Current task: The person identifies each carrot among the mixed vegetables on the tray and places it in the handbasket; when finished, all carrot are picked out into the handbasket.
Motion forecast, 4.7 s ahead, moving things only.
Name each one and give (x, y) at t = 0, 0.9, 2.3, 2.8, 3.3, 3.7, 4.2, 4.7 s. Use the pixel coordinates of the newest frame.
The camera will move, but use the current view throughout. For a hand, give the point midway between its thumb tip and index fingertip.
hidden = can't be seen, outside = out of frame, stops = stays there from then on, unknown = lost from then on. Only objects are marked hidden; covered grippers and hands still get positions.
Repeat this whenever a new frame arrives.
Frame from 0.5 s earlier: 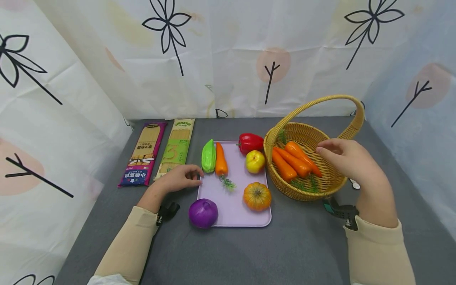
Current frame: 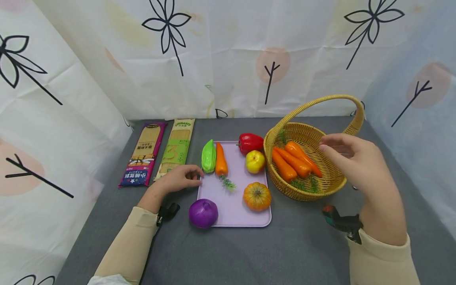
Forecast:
orange carrot with green leaves: (221, 161) (221, 161) (221, 161) (219, 159) (219, 159) (218, 154) (221, 141) (246, 132)
right hand: (321, 144) (294, 159) (224, 163) (216, 161) (217, 167) (218, 160) (226, 149) (254, 143)

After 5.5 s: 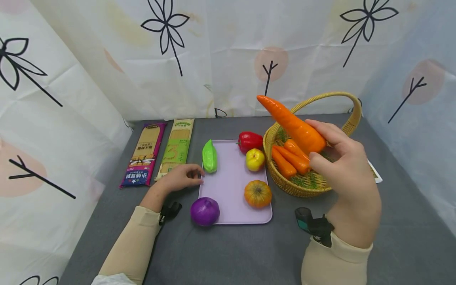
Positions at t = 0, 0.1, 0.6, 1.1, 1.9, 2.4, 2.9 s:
orange carrot with green leaves: (295, 127) (304, 126) (335, 128) (343, 133) (314, 135) (311, 142) (308, 148)
right hand: (309, 137) (318, 137) (348, 143) (355, 146) (323, 141) (318, 146) (316, 150)

